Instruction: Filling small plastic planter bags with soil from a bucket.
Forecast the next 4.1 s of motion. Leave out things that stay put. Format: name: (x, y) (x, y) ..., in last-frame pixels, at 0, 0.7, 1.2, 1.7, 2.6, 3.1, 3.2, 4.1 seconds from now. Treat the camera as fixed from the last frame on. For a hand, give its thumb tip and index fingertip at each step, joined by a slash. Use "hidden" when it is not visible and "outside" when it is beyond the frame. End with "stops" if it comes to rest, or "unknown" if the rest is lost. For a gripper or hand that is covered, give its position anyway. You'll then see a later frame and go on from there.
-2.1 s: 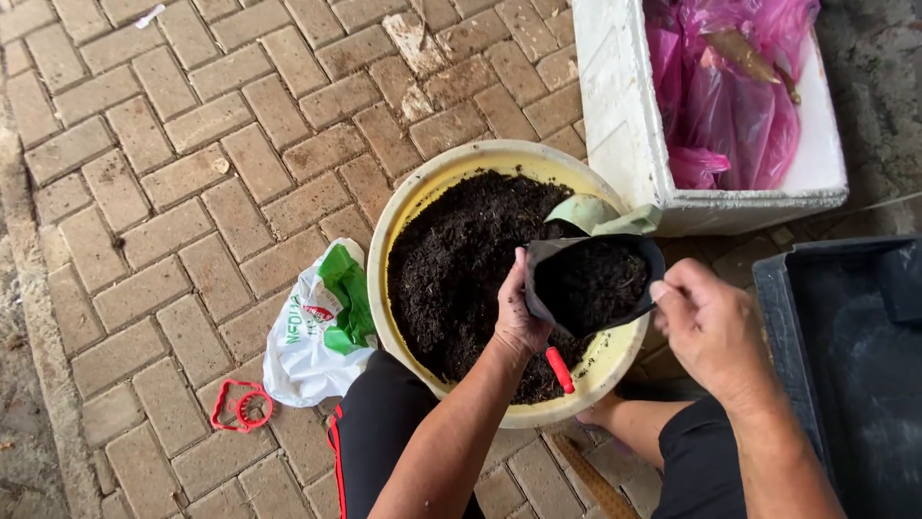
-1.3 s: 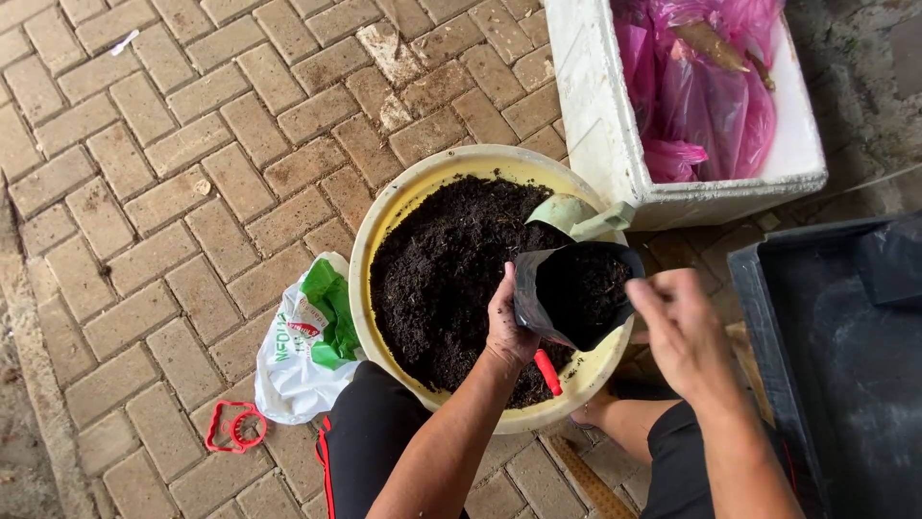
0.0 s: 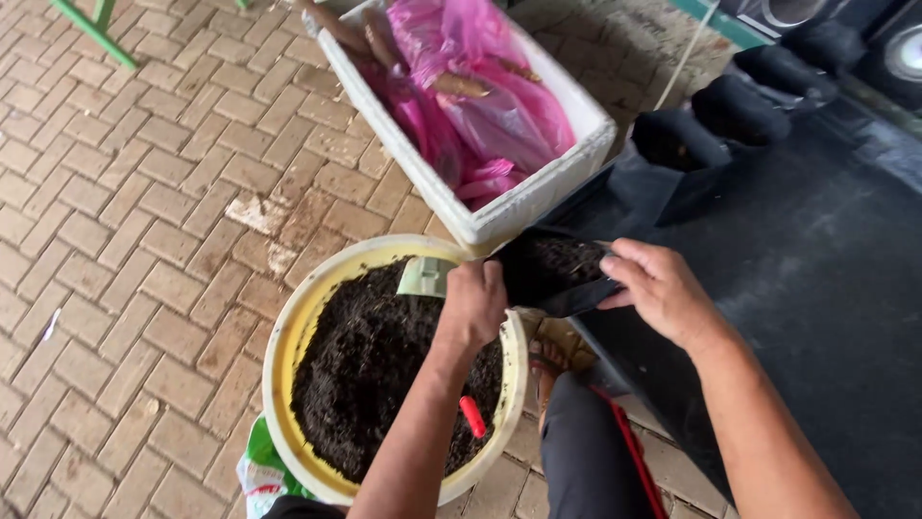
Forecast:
black plastic planter bag: (553, 272) (608, 242) (606, 250) (608, 253) (597, 234) (590, 232) (589, 231) (589, 183)
left hand: (490, 263)/(497, 274) (555, 255)/(550, 270) (549, 269)/(546, 280) (560, 256)/(552, 271) (541, 224)/(540, 233) (526, 247)/(531, 269) (528, 243)/(538, 254) (526, 190)/(519, 210)
right hand: (606, 262)/(594, 264) (647, 243)/(656, 244) (640, 251)/(645, 252) (638, 251)/(648, 268) (630, 235)/(631, 251) (619, 286)/(611, 251) (600, 294)/(607, 245) (609, 261)/(627, 240)

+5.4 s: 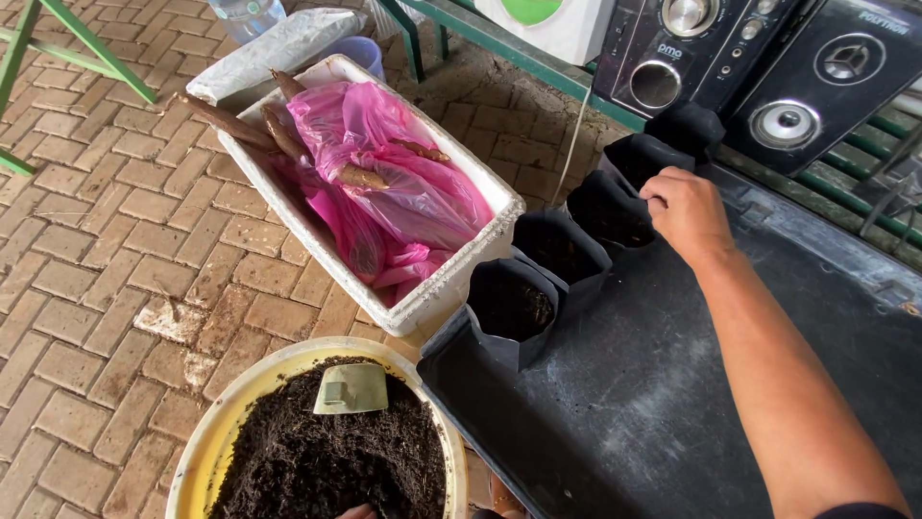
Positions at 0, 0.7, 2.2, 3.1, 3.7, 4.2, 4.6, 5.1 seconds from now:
right hand: (653, 193)/(646, 190) (604, 453)/(589, 452) outside outside outside outside (430, 475)/(441, 468) (425, 502)/(421, 504)

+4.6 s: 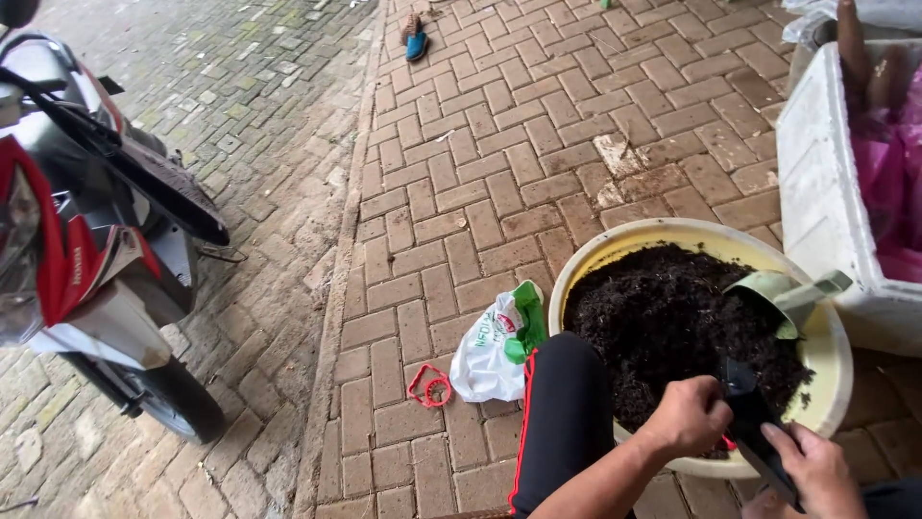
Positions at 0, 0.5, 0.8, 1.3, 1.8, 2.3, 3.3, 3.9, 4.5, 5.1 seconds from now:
black plastic planter bag: (752, 421) (777, 443) (782, 425) (792, 404) (713, 344) (734, 361) (720, 392) (741, 369) (751, 378) (730, 350)
left hand: (731, 413)/(723, 413) (781, 464)/(746, 423) (769, 451)/(771, 427) (763, 422)/(756, 410) (737, 373)/(730, 377) (730, 356)/(716, 360) (671, 368)/(685, 360) (697, 344)/(698, 325) (711, 358)/(721, 360) (714, 346)/(708, 317)
right hand: (767, 424)/(769, 431) (791, 432)/(770, 430) (788, 415)/(771, 423) (809, 402)/(801, 410) (730, 384)/(728, 371) (751, 372)/(743, 379) (759, 396)/(757, 393) (769, 378)/(775, 384) (786, 377)/(773, 371) (763, 371)/(758, 369)

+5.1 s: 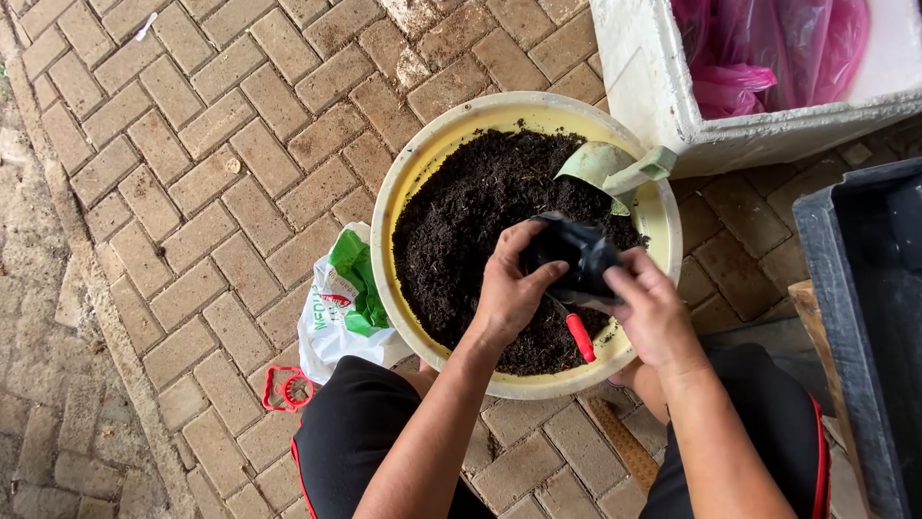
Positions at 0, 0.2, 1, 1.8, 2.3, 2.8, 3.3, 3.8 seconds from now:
black plastic planter bag: (573, 261) (600, 265) (586, 272) (613, 289) (589, 265) (573, 257) (579, 253) (559, 236)
left hand: (556, 264)/(543, 226) (554, 283)/(572, 247) (540, 247)/(553, 241) (573, 285)/(574, 263) (546, 250)/(547, 255) (569, 253)/(564, 243) (542, 227)/(564, 230) (523, 202)/(541, 208)
right hand: (611, 273)/(606, 270) (647, 261)/(636, 251) (634, 268)/(622, 260) (668, 244)/(651, 256) (656, 236)/(637, 234) (566, 285)/(572, 265) (567, 270)/(583, 251) (569, 247)/(574, 222)

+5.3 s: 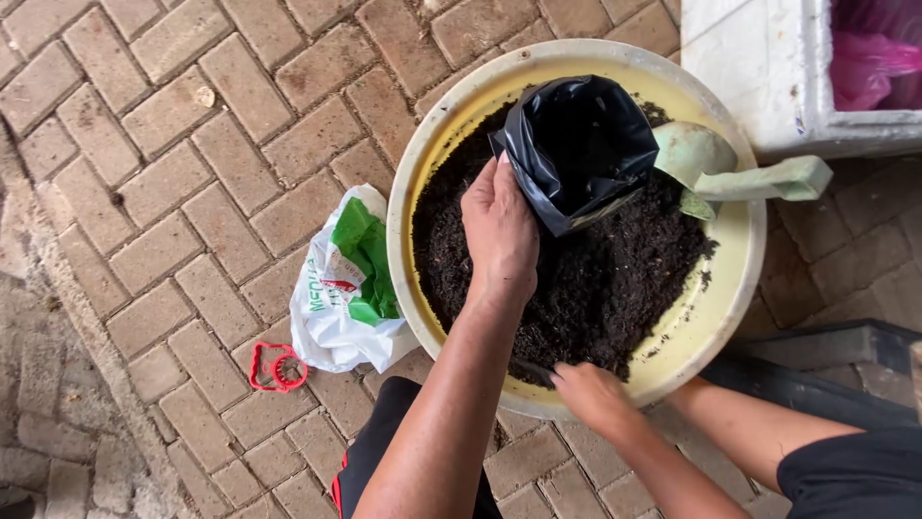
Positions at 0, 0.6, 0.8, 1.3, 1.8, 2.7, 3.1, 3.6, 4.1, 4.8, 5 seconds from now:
black plastic planter bag: (576, 151) (571, 139) (571, 145) (570, 132) (573, 135) (588, 122) (594, 140) (578, 132) (589, 135) (587, 140) (574, 156)
red-handled garden trowel: (545, 373) (570, 321) (528, 353) (605, 288) (561, 332) (590, 272) (561, 336) (595, 293) (582, 307) (629, 263) (608, 296)
left hand: (501, 155)/(532, 148) (495, 144)/(532, 143) (498, 150)/(532, 153) (497, 142)/(534, 144) (501, 143)/(537, 140) (508, 135)/(546, 139) (515, 145)/(549, 141) (505, 151)/(544, 157) (519, 152)/(557, 154) (509, 158)/(547, 160) (507, 161)/(542, 160)
right hand: (562, 375)/(570, 383) (589, 333)/(594, 343) (536, 358)/(544, 359) (622, 292)/(628, 301) (582, 329)/(586, 332) (607, 285)/(613, 290) (569, 336)/(576, 341) (613, 302)/(622, 312) (597, 306)/(603, 317) (648, 288)/(653, 297) (625, 304)/(629, 311)

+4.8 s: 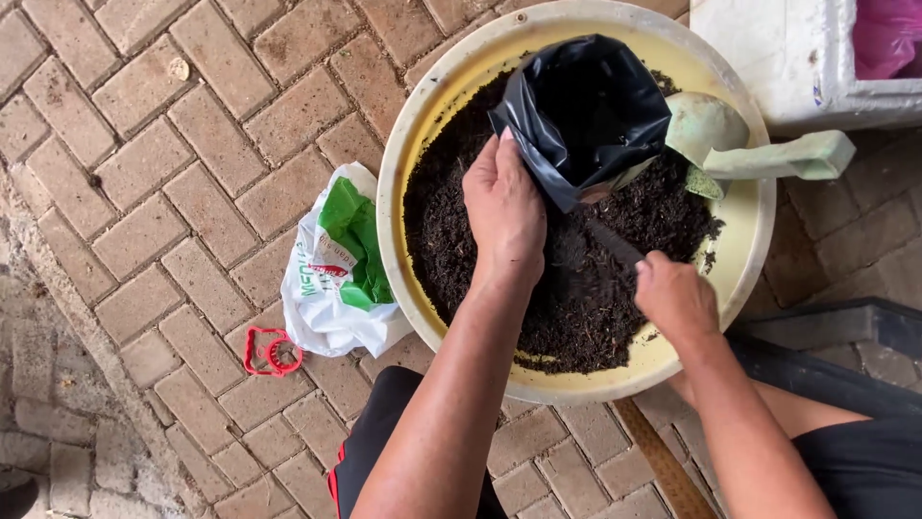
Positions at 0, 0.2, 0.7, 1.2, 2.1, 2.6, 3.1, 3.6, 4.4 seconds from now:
black plastic planter bag: (583, 120) (569, 137) (557, 157) (537, 206) (627, 214) (645, 237) (665, 203) (664, 212) (671, 227)
red-handled garden trowel: (622, 249) (600, 282) (570, 344) (634, 320) (754, 259) (784, 264) (796, 225) (841, 201) (763, 248)
left hand: (499, 139)/(540, 141) (496, 142)/(535, 142) (484, 147)/(511, 155) (498, 159)/(499, 179) (617, 240)/(620, 175) (656, 284)/(657, 184) (661, 279)/(678, 166) (657, 252)/(665, 146) (656, 262)/(666, 155)
right hand: (642, 275)/(646, 283) (616, 289)/(621, 297) (565, 322)/(567, 329) (643, 309)/(638, 310) (751, 229)/(760, 262) (787, 235)/(813, 277) (831, 227)/(857, 269) (917, 243)/outside (811, 306)/(826, 311)

